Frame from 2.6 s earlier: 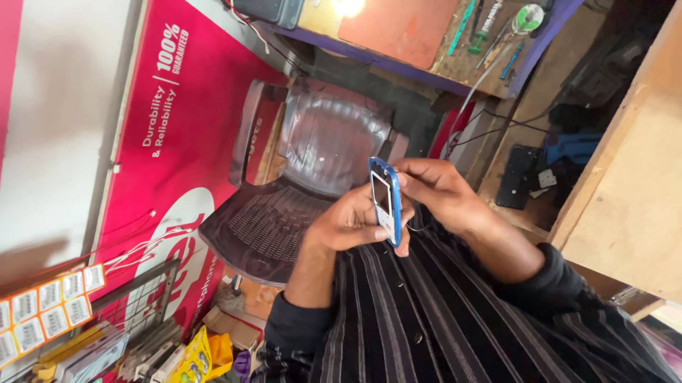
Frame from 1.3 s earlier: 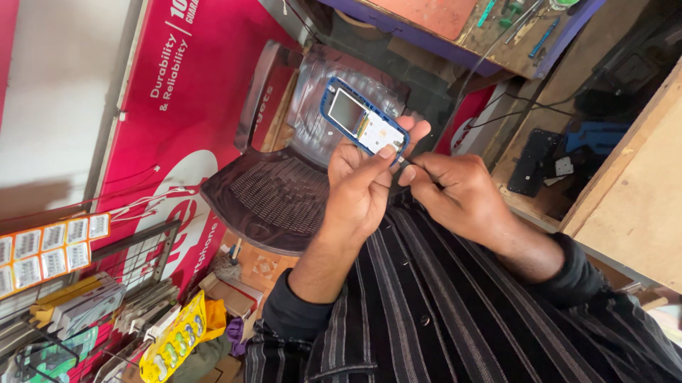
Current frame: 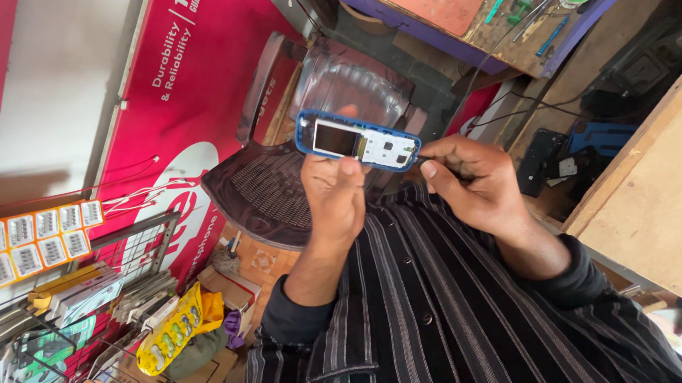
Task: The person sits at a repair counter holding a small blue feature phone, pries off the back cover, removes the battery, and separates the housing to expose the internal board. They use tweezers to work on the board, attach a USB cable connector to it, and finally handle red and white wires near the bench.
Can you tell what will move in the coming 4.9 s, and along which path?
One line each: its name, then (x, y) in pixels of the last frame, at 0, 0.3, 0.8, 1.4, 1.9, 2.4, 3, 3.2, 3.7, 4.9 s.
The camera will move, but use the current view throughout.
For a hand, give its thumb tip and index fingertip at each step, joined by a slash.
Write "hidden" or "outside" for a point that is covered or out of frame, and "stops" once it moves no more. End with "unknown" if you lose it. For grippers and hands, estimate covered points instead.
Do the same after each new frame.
blue feature phone: (358, 141) (362, 185) (397, 222) (418, 257) (421, 258) (424, 257) (426, 253) (426, 250) (420, 260) (412, 271)
black USB cable: (426, 157) (432, 171) (429, 208) (436, 255) (440, 257) (440, 255) (441, 251) (440, 247) (479, 253) (460, 280)
left hand: (352, 161)/(351, 120) (268, 190)/(359, 170) (399, 234)/(406, 205) (420, 267)/(410, 233) (426, 268)/(414, 230) (425, 257)/(417, 232) (427, 253)/(417, 229) (425, 250)/(416, 226) (420, 251)/(423, 223) (414, 286)/(426, 274)
right hand: (428, 167)/(420, 158) (430, 178)/(426, 171) (428, 220)/(420, 207) (452, 264)/(438, 240) (479, 270)/(439, 241) (473, 254)/(443, 239) (471, 254)/(444, 235) (462, 250)/(445, 232) (485, 257)/(484, 240) (463, 283)/(457, 255)

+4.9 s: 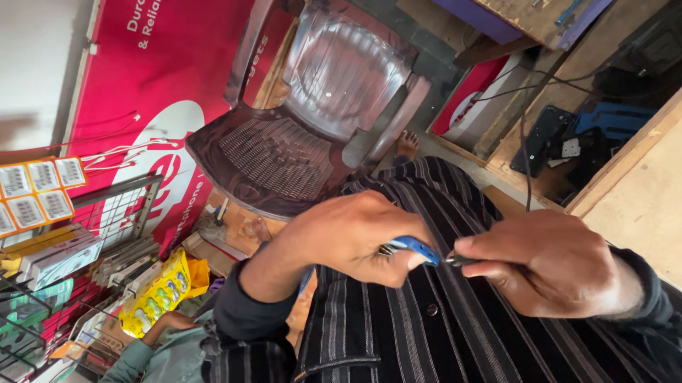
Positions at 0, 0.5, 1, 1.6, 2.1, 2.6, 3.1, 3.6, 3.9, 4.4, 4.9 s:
blue feature phone: (410, 249) (412, 247) (417, 241) (415, 240) (415, 241) (412, 242) (418, 238) (422, 236) (422, 234) (421, 237) (420, 227)
black USB cable: (459, 260) (449, 251) (455, 246) (455, 246) (456, 249) (452, 251) (463, 242) (467, 239) (466, 234) (464, 241) (459, 230)
left hand: (412, 265)/(426, 252) (420, 257)/(411, 262) (427, 253)/(415, 259) (429, 253)/(413, 260) (429, 255)/(411, 263) (428, 257)/(411, 266) (434, 248)/(423, 260) (439, 248)/(422, 259) (436, 248)/(422, 255) (437, 250)/(425, 261) (430, 243)/(419, 250)
right hand: (462, 263)/(459, 234) (468, 257)/(455, 234) (476, 249)/(466, 230) (477, 244)/(464, 233) (470, 252)/(460, 234) (471, 255)/(453, 236) (478, 243)/(472, 229) (491, 238)/(479, 224) (494, 232)/(479, 219) (501, 242)/(471, 224) (492, 232)/(470, 213)

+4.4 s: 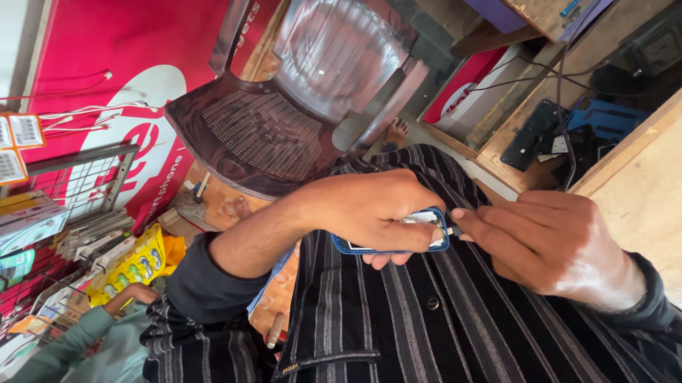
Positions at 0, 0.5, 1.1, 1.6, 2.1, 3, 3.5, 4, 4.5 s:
blue feature phone: (413, 223) (413, 213) (398, 186) (425, 168) (429, 172) (427, 194) (428, 239) (435, 222) (455, 204)
black USB cable: (455, 230) (452, 218) (447, 122) (449, 132) (493, 103) (445, 166) (457, 207) (460, 188) (473, 164)
left hand: (430, 238)/(416, 248) (422, 229)/(410, 236) (439, 161)/(437, 136) (415, 122)/(432, 146) (415, 120)/(440, 156) (415, 165)/(421, 180) (415, 232)/(433, 214) (419, 211)/(435, 200) (442, 193)/(442, 188)
right hand: (492, 233)/(464, 213) (484, 222)/(465, 201) (433, 173)/(438, 146) (441, 183)/(435, 170) (446, 177)/(440, 167) (428, 209)/(437, 197) (431, 226)/(448, 221) (445, 217)/(456, 203) (458, 207)/(468, 188)

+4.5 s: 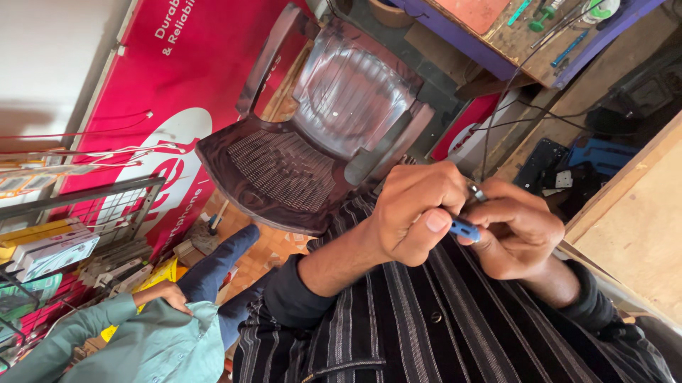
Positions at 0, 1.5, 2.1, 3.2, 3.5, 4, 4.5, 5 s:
blue feature phone: (460, 228) (459, 199) (460, 189) (469, 187) (447, 188) (437, 226) (443, 241) (448, 225)
black USB cable: (476, 193) (489, 151) (488, 141) (481, 145) (496, 167) (489, 231) (476, 250) (468, 228)
left hand: (446, 214)/(447, 212) (457, 184)/(471, 156) (452, 189)/(465, 151) (452, 196)/(465, 154) (450, 197)/(461, 155) (436, 214)/(450, 188) (440, 225)/(457, 205) (439, 213)/(452, 194)
right hand: (464, 233)/(473, 215) (479, 178)/(483, 183) (475, 185)/(478, 175) (460, 187)/(470, 179) (455, 181)/(473, 170) (500, 230)/(516, 220) (480, 249)/(491, 236) (478, 226)/(484, 214)

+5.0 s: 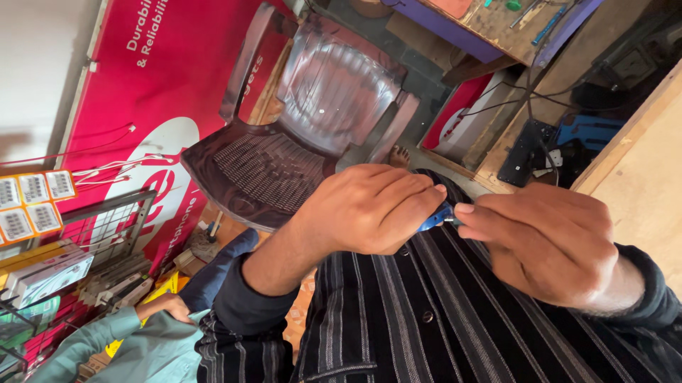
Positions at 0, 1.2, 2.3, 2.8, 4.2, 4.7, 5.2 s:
blue feature phone: (435, 218) (445, 206) (421, 161) (491, 61) outside stops
black USB cable: (454, 220) (453, 205) (480, 147) hidden outside stops
dark brown plastic chair: (302, 128) (302, 128) (302, 128) (302, 129) (297, 53) (234, 82) (292, 69)
left hand: (425, 207)/(436, 187) (421, 210)/(422, 192) (316, 132)/(323, 118) (254, 194)/(242, 213) (272, 54)/(259, 44) (268, 73)/(257, 80) (286, 50)/(280, 48)
right hand: (464, 217)/(468, 205) (487, 208)/(461, 192) (451, 148)/(443, 139) (517, 78)/(516, 73) (455, 29)/(478, 9) (382, 172)/(380, 179) (430, 148)/(437, 148)

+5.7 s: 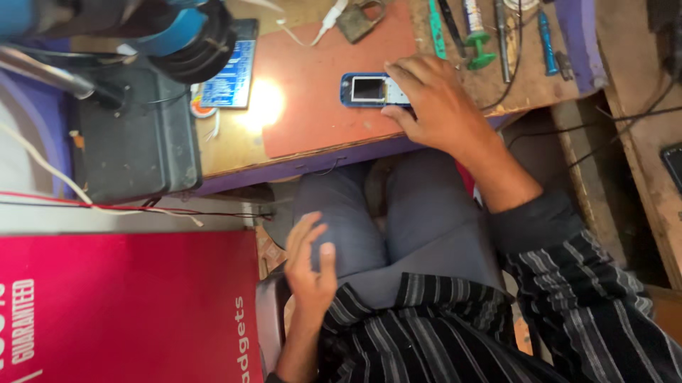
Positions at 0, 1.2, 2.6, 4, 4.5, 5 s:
blue feature phone: (378, 90) (355, 239) (399, 270) (393, 275) (390, 271) (384, 261)
black tweezers: (452, 28) hidden (489, 292) (484, 273) (481, 275) (503, 256)
left hand: (325, 240)/(321, 221) (391, 234)/(366, 210) (431, 293)/(401, 237) (431, 296)/(405, 242) (427, 298)/(399, 241) (390, 278)/(378, 212)
right hand: (389, 112)/(390, 64) (519, 61)/(532, 49) (446, 284)/(461, 269) (474, 281)/(470, 267) (458, 284)/(455, 273) (487, 261)/(490, 245)

